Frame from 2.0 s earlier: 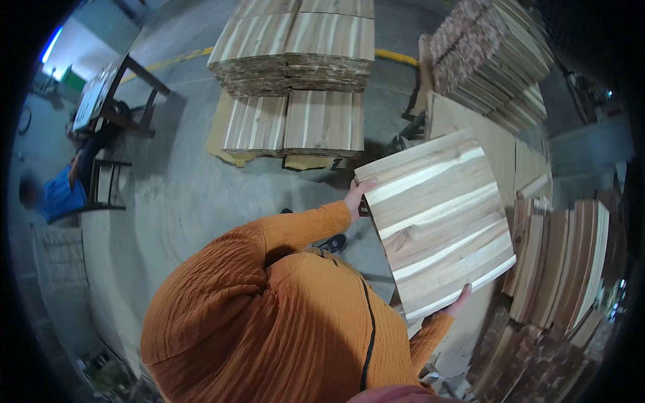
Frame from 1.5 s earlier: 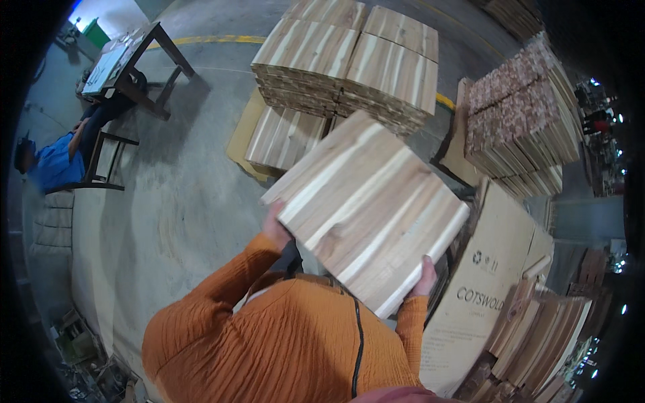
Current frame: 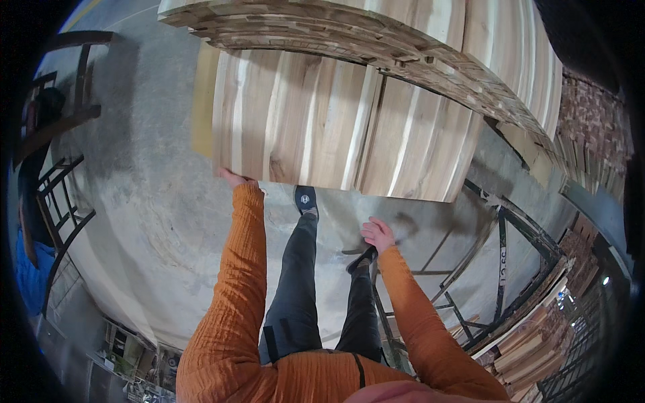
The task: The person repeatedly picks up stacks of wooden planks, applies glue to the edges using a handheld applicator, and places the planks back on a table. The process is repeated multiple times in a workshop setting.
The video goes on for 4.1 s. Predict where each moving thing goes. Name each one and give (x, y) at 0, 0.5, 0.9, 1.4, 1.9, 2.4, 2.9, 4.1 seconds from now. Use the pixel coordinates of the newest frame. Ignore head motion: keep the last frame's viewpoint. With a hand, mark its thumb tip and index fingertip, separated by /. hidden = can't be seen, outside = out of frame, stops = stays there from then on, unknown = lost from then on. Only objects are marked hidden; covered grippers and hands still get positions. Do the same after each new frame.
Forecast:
stack of striped wooden panels: (539, 333) (539, 333) (539, 333) (539, 333) (539, 333) (539, 333) (539, 333) (535, 303)
left hand: (217, 165)/(230, 155) (282, 191)/(271, 185) (349, 237)/(335, 220) (389, 310)/(385, 292) (412, 316)/(407, 301) (473, 320)/(472, 315) (552, 344)/(549, 332) (572, 352)/(568, 344)
right hand: (370, 222)/(369, 217) (371, 250)/(375, 248) (409, 296)/(404, 296) (399, 326)/(395, 324) (421, 321)/(417, 317) (453, 348)/(452, 342) (484, 355)/(484, 349) (511, 387)/(513, 375)

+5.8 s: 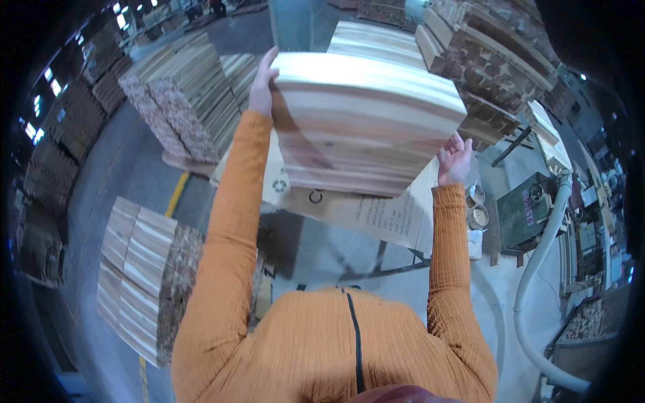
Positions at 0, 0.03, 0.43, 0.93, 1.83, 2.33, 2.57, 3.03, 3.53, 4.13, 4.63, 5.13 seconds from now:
stack of striped wooden panels: (361, 123) (361, 126) (367, 150) (378, 162) (359, 145) (363, 141) (362, 140) (364, 138) (374, 138) (368, 136) (347, 122) (344, 117)
left hand: (274, 69)/(276, 48) (276, 73)/(277, 51) (252, 137)/(259, 101) (312, 193)/(287, 137) (334, 182)/(301, 129) (328, 178)/(299, 127) (329, 175)/(300, 124) (325, 171)/(300, 122) (334, 171)/(304, 126) (326, 162)/(299, 116) (303, 125)/(288, 91) (293, 113)/(291, 93)
right hand: (467, 139)/(451, 129) (474, 142)/(459, 129) (473, 178)/(467, 160) (474, 177)/(470, 165) (487, 220)/(487, 220) (505, 243)/(498, 241) (494, 243)/(483, 249) (485, 235)/(483, 238) (471, 247)/(474, 248) (469, 252)/(475, 253) (469, 244)/(475, 245) (469, 240)/(477, 232)

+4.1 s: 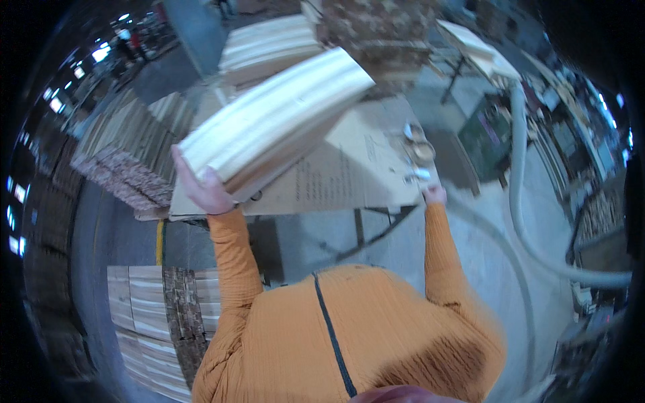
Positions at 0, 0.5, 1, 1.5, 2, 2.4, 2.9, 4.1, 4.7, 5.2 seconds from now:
stack of striped wooden panels: (277, 129) (268, 121) (263, 116) (265, 116) (262, 115) (258, 111) (256, 116) (249, 116) stops
small scraper knife with pale handle: (411, 161) (411, 161) (411, 161) (411, 161) (411, 161) (412, 166) (415, 147) (289, 58) (291, 57) (359, 63)
left hand: (209, 170)/(176, 146) (183, 150)/(166, 131) (175, 145)/(171, 130) (177, 149)/(177, 139) (178, 150)/(167, 130) (186, 144)/(167, 125) (185, 143)/(165, 125) (188, 136)/(167, 122) stops
right hand: (420, 188)/(427, 187) (416, 181)/(422, 180) (413, 177)/(418, 167) (424, 178)/(430, 176) (421, 183)/(427, 179) (416, 178)/(421, 178) (431, 149)/(429, 149) (287, 58)/(290, 57) (285, 59)/(288, 59) (353, 59)/(351, 56)

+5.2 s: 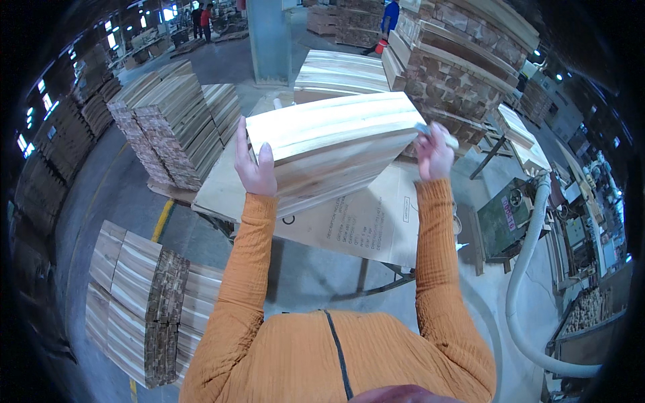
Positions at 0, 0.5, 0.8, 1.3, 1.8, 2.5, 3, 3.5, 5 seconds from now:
stack of striped wooden panels: (331, 149) (339, 146) (341, 144) (334, 140) (331, 141) (319, 140) stops
small white glue bottle: (460, 247) (460, 247) (460, 247) hidden hidden hidden hidden hidden (474, 242)
small scraper knife with pale handle: (438, 136) (429, 215) (433, 218) (422, 221) stops
left hand: (264, 146)/(242, 119) (251, 147)/(240, 120) (245, 142)/(242, 116) (239, 138)/(233, 114) (245, 128)/(235, 109) (260, 134)/(241, 113) (262, 139)/(243, 115) (260, 145)/(243, 117) (257, 130)/(240, 110)
right hand: (431, 127)/(429, 123) (427, 210)/(425, 208) (428, 215)/(429, 207) (450, 227)/(452, 227) (451, 207)/(453, 208) (365, 111)/(362, 108) (382, 122)/(366, 116) (389, 129)/(372, 121) (472, 235)/(473, 239)

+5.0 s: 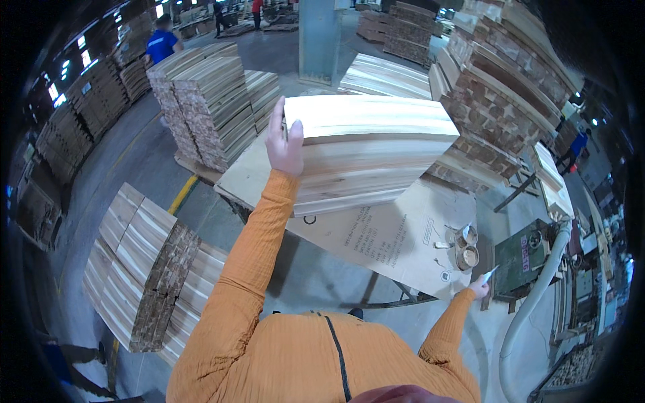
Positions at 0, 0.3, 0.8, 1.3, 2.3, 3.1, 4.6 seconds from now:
small white glue bottle: (486, 277) (504, 180) (445, 100) (438, 113) (435, 113) (438, 114) (480, 228)
left hand: (298, 123)/(283, 100) (297, 126)/(284, 103) (300, 131)/(286, 103) (297, 132)/(287, 104) (298, 132)/(286, 103) (297, 133)/(287, 104) (285, 116)/(278, 95)
right hand: (484, 270)/(484, 273) (502, 186)/(502, 180) (453, 93)/(449, 97) (441, 98)/(440, 105) (439, 98)/(439, 105) (442, 99)/(441, 105) (485, 231)/(482, 228)

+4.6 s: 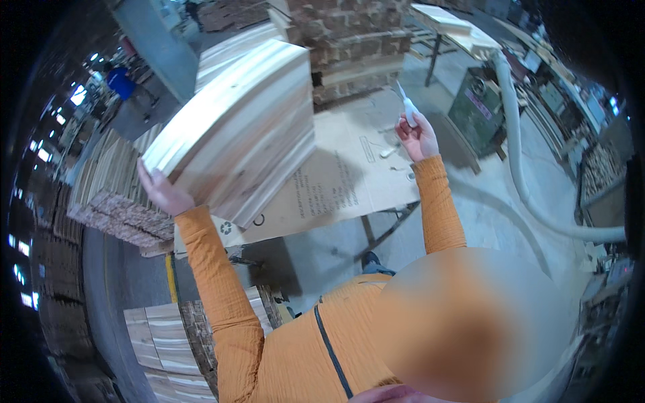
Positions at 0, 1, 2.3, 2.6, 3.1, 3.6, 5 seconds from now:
stack of striped wooden panels: (237, 133) (245, 142) (289, 226) (282, 240) (243, 342) (262, 391) (258, 388)
small white glue bottle: (410, 111) (436, 170) hidden hidden hidden hidden hidden
left hand: (153, 170)/(140, 157) (165, 189)/(143, 173) (251, 290)/(259, 288) (246, 301)/(253, 294) (250, 385)/(251, 375) outside outside
right hand: (418, 111)/(412, 109) (436, 171)/(441, 164) (343, 180)/(329, 195) (334, 195)/(322, 204) (281, 299)/(279, 292) (281, 360)/(285, 355) (291, 379)/(297, 380)

